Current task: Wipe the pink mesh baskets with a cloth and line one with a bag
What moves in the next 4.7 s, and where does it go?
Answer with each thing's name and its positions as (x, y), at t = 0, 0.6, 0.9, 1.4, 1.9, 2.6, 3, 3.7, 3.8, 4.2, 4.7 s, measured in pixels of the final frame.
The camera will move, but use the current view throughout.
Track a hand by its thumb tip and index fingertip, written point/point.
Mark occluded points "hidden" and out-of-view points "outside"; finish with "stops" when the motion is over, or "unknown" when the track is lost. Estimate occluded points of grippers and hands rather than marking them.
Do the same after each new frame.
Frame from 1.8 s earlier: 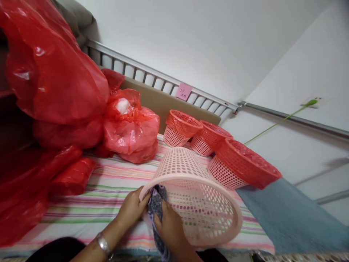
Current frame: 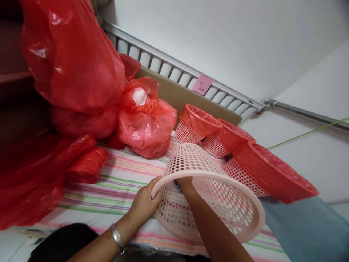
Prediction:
pink mesh basket: (200, 191) (201, 195) (203, 198) (196, 186) (194, 187) (192, 189) (198, 190) (195, 190) (197, 190) (201, 190) (200, 190)
purple-grey cloth: (178, 184) (169, 204) (169, 202) (171, 178) (170, 176) (163, 195) (175, 178) (165, 201) (165, 203) (177, 183) (177, 192)
left hand: (160, 192)/(164, 178) (162, 195)/(165, 196) (161, 192)/(165, 193) (151, 183)/(155, 184) (152, 187)/(155, 185) (157, 190)/(156, 193) (158, 190)/(159, 195) (158, 191)/(157, 197) (158, 190)/(158, 198) (158, 191)/(160, 194) (168, 200)/(165, 212)
right hand: (177, 166)/(176, 164) (169, 213)/(170, 202) (172, 208)/(172, 200) (172, 164)/(171, 162) (172, 164)/(172, 164) (166, 208)/(166, 200) (176, 161)/(175, 156) (168, 212)/(168, 203) (169, 215)/(168, 206) (177, 165)/(177, 161) (176, 175)/(177, 172)

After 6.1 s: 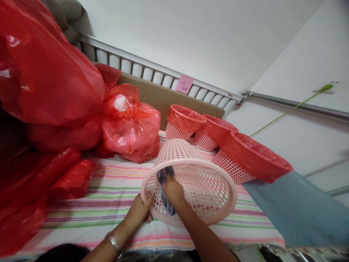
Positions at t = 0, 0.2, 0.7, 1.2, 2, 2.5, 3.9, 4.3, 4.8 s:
pink mesh basket: (185, 182) (186, 184) (190, 190) (189, 187) (189, 189) (192, 188) (183, 182) (182, 186) (185, 183)
purple-grey cloth: (165, 186) (161, 201) (165, 195) (169, 186) (171, 190) (173, 188) (165, 188) (153, 205) (167, 183)
left hand: (156, 192)/(155, 205) (156, 193)/(155, 204) (149, 193)/(153, 196) (149, 193)/(153, 191) (148, 196)/(153, 197) (159, 203)/(158, 214) (144, 193)/(148, 197) (148, 188)/(151, 187) (148, 190)/(152, 189)
right hand: (165, 183)/(166, 179) (164, 213)/(162, 203) (166, 177)/(166, 176) (167, 170)/(168, 168) (170, 174)/(169, 172) (169, 170)/(169, 168) (162, 173)/(163, 170) (155, 221)/(154, 208) (165, 167)/(165, 165)

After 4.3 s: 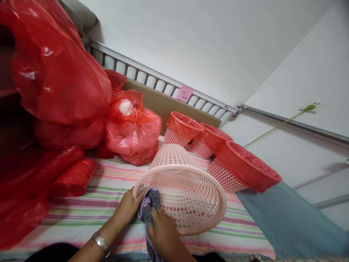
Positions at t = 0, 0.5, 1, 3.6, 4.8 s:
purple-grey cloth: (149, 208) (163, 188) (162, 190) (160, 196) (167, 188)
left hand: (146, 189)/(149, 189) (146, 192)/(149, 192) (144, 192)/(148, 192) (142, 190)/(147, 188) (148, 200)/(151, 196)
right hand: (150, 224)/(149, 211) (163, 171)/(162, 170) (161, 178)/(163, 176) (160, 183)/(162, 179) (166, 171)/(166, 168)

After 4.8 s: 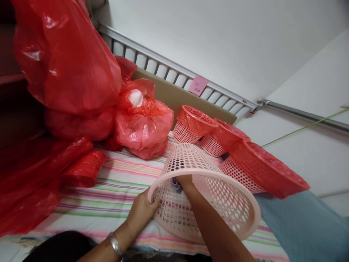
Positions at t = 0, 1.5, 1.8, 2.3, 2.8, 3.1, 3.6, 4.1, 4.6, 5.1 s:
pink mesh basket: (198, 192) (192, 185) (189, 186) (191, 186) (191, 186) (190, 186) (191, 187) (192, 184) (190, 187) (192, 185)
purple-grey cloth: (176, 185) (171, 183) (161, 196) (168, 185) (170, 182) (166, 187) (166, 189) (163, 197) (159, 207) (172, 184)
left hand: (158, 197)/(160, 193) (150, 185)/(153, 188) (150, 185)/(153, 185) (150, 186)/(154, 187) (150, 186)/(154, 187) (151, 186)/(154, 185) (150, 187)/(154, 186) stops
right hand: (176, 167)/(175, 164) (169, 168)/(170, 166) (163, 203)/(161, 196) (170, 177)/(171, 176) (171, 169)/(170, 167) (167, 187)/(167, 182) (168, 188)/(169, 184) unknown

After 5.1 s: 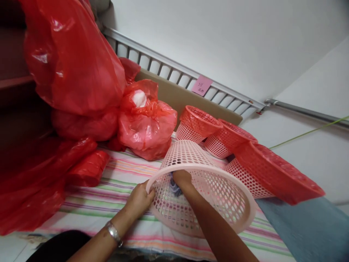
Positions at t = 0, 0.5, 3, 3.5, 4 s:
pink mesh basket: (196, 188) (199, 189) (203, 193) stops
purple-grey cloth: (174, 186) (176, 190) (173, 200) (180, 185) (178, 194)
left hand: (153, 188)/(157, 190) (164, 199)/(165, 203) stops
right hand: (176, 171)/(175, 170) (177, 173)/(176, 172) (175, 198)/(176, 194) (180, 169)/(177, 167) (179, 178)/(179, 177)

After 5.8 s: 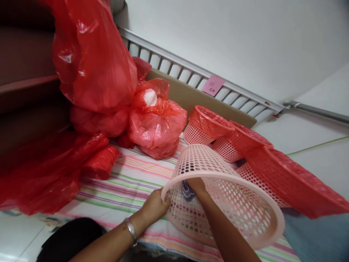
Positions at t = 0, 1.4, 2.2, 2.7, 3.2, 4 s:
pink mesh basket: (214, 196) (213, 196) (214, 199) (210, 194) (206, 195) (208, 196)
purple-grey cloth: hidden (184, 187) (177, 204) (181, 182) (174, 192) hidden
left hand: (168, 199)/(173, 199) (171, 200)/(171, 206) (172, 199)/(172, 204) (159, 186)/(164, 180) stops

